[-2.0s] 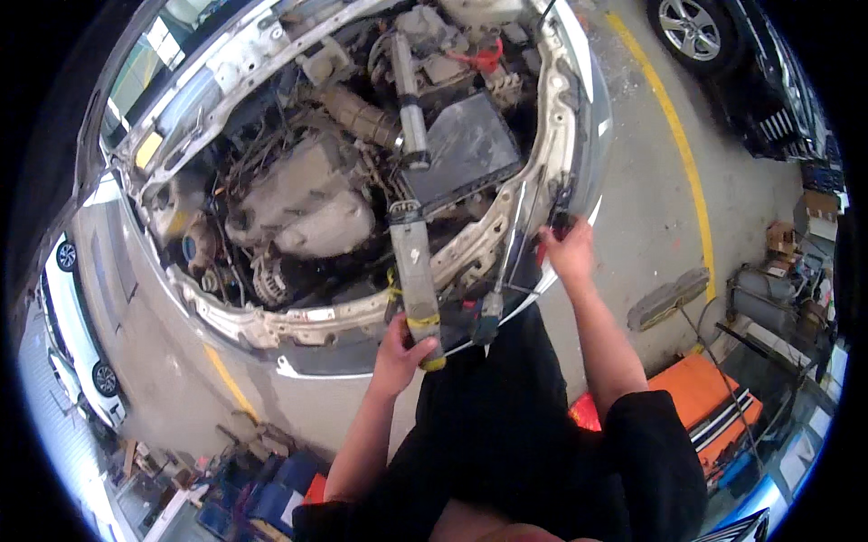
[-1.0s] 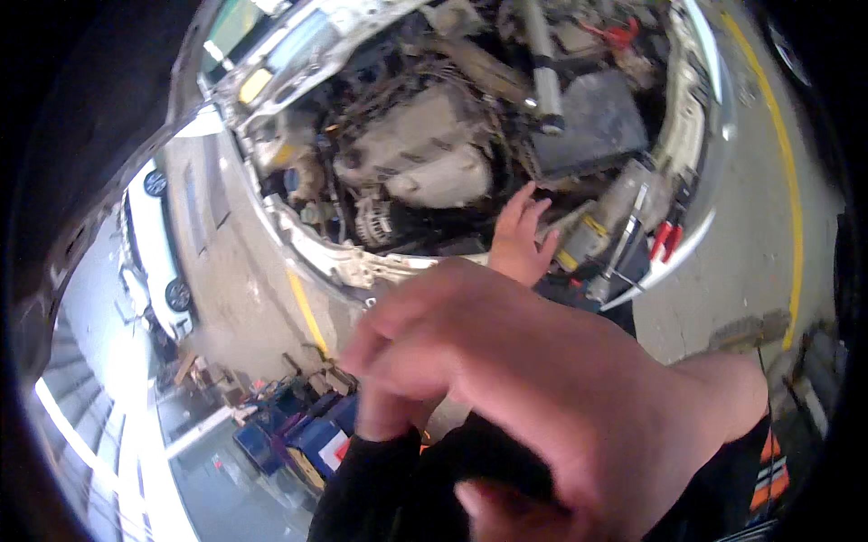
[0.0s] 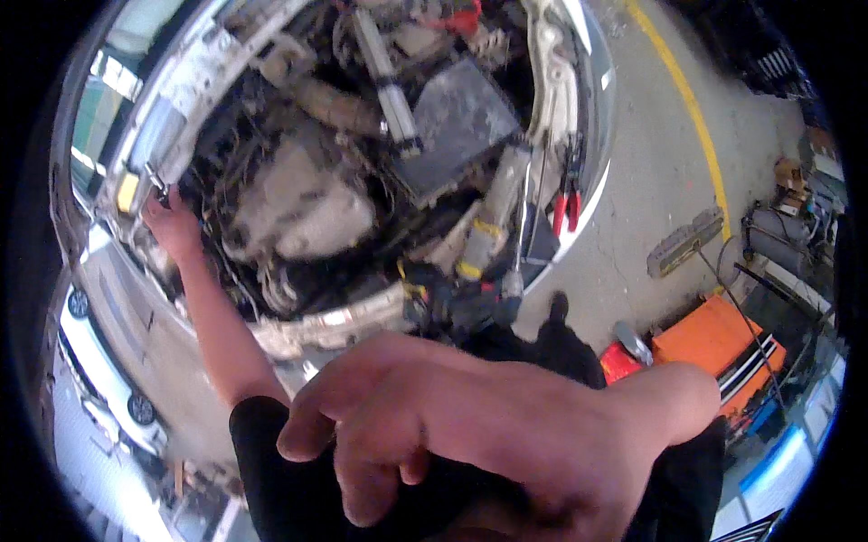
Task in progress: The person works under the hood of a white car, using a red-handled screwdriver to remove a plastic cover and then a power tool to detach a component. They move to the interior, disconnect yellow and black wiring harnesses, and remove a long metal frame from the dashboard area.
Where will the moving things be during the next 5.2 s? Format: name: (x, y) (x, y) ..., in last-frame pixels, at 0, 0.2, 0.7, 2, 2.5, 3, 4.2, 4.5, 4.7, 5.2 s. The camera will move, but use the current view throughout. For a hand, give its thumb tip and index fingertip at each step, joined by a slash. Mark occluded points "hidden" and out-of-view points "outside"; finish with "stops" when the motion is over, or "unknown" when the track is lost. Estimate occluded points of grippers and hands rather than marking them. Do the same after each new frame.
small metal socket tool: (157, 183) (305, 295) (410, 353) (490, 342) hidden hidden hidden hidden hidden hidden
left hand: (173, 186)/(155, 188) (312, 287)/(288, 281) (409, 344)/(395, 340) (629, 192)/(621, 187) (760, 75)/(758, 84) unknown
right hand: outside/(388, 539) (670, 383)/(633, 341) (681, 288)/(674, 282) (701, 269)/(701, 271) unknown

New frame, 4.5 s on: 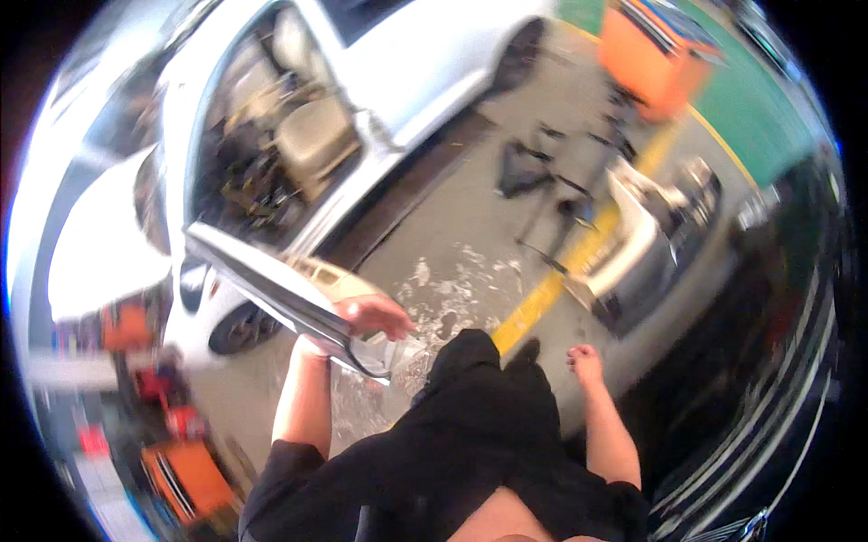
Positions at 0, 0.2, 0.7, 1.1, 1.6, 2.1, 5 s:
white car door: (298, 298) (301, 303) (299, 295) (294, 281) (294, 281) (272, 290) (218, 203)
left hand: (352, 304)/(400, 316) (364, 316)/(410, 321) (361, 319)/(376, 306) (466, 379)/(479, 376) (375, 227)/(382, 237) (203, 224)/(188, 234) (280, 144)/(272, 153)
right hand: (572, 349)/(572, 348) (561, 259)/(562, 259) (442, 225)/(445, 220) (473, 165)/(486, 159) (381, 119)/(386, 118) (221, 104)/(214, 104) (197, 163)/(197, 168)

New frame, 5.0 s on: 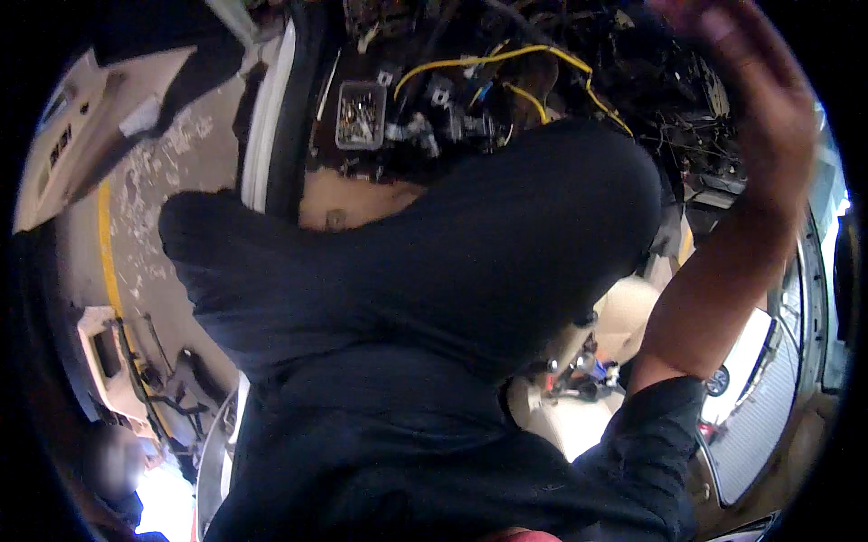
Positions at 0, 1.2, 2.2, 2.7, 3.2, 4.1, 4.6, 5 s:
yellow and black wiring harness: (529, 51) (529, 51) (529, 51) (544, 84) (565, 74) outside outside outside
right hand: (715, 22)/outside (552, 276)/(552, 271) (565, 191)/(564, 188) (586, 116)/(599, 93) (620, 107)/(632, 84) outside outside (595, 19)/(595, 8)

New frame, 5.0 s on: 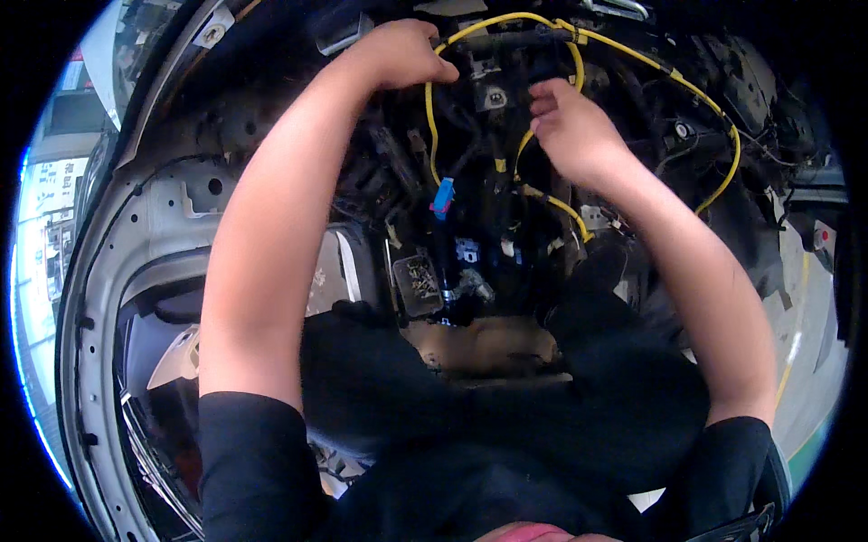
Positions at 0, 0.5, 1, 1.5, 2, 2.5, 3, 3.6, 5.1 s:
yellow and black wiring harness: (505, 24) (492, 46) (503, 30) (499, 37) (475, 30) (482, 24) (506, 17) (550, 26) (548, 33)
left hand: (447, 77)/(431, 49) (484, 131)/(459, 125) (458, 118)/(464, 118) (442, 143)/(432, 153) (387, 46)/(389, 56) outside outside (532, 3)/outside (511, 22)/outside
right hand: (540, 120)/(538, 93) (515, 82)/(514, 62) (517, 78)/(523, 78) (525, 79)/(530, 68) (530, 81)/(536, 71) (513, 45)/(517, 25) (519, 11)/outside outside/(553, 2) (615, 23)/(605, 11)

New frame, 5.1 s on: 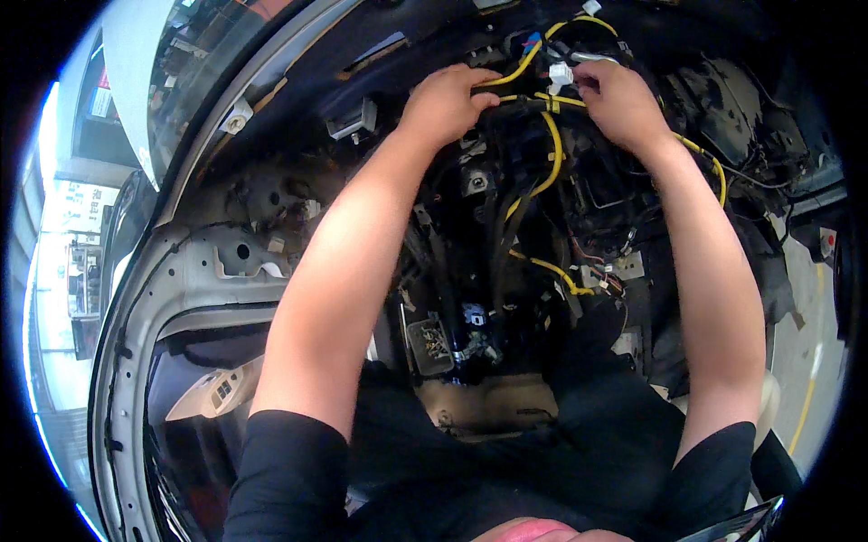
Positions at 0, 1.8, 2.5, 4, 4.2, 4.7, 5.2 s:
yellow and black wiring harness: (532, 102) (522, 107) (555, 132) (557, 132) (564, 140) (562, 138) (565, 149)
black control panel with knobs: hidden (526, 409) (574, 410) (657, 342) (666, 327) (640, 307) (639, 291)
left hand: (494, 98)/(491, 74) (521, 360)/(525, 358) (513, 289)/(506, 281) (537, 245)/(543, 253) (530, 248)/(529, 248) (546, 266)/(537, 264) (572, 276)/(577, 267)
right hand: (586, 83)/(577, 72) (572, 322)/(567, 288) (559, 381)/(557, 366) (612, 287)/(626, 278) (631, 287)/(642, 278) (616, 278)/(610, 258) (643, 293)/(637, 261)

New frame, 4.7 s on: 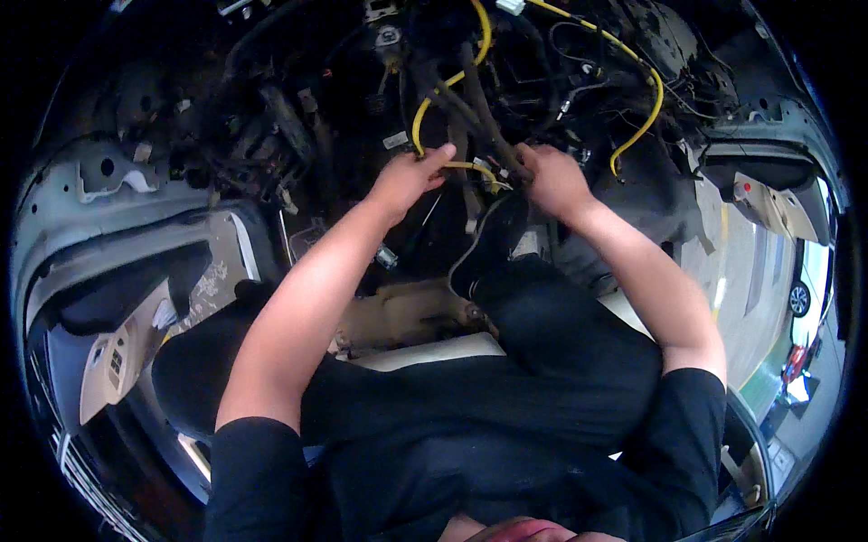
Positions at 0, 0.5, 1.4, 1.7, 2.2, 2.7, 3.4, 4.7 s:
yellow and black wiring harness: (481, 27) (482, 40) (462, 38) (466, 37) (490, 26) (496, 33) (464, 40) (483, 38)
black control panel with knobs: (553, 203) (552, 187) hidden hidden (550, 183) (559, 184) (549, 185) (520, 204)
left hand: (450, 153)/(437, 155) (478, 167)/(482, 159) (445, 180)/(446, 178) (437, 185)/(433, 187) (416, 195)/(398, 196) (536, 189)/(525, 170) (529, 141)/(523, 141) (530, 162)/(531, 169)
right hand: (528, 171)/(521, 151) (559, 188)/(553, 156) (513, 177)/(514, 167) (493, 171)/(491, 157) (597, 216)/(594, 198) (602, 145)/(594, 136) (590, 131)/(576, 123) (549, 188)/(543, 185)

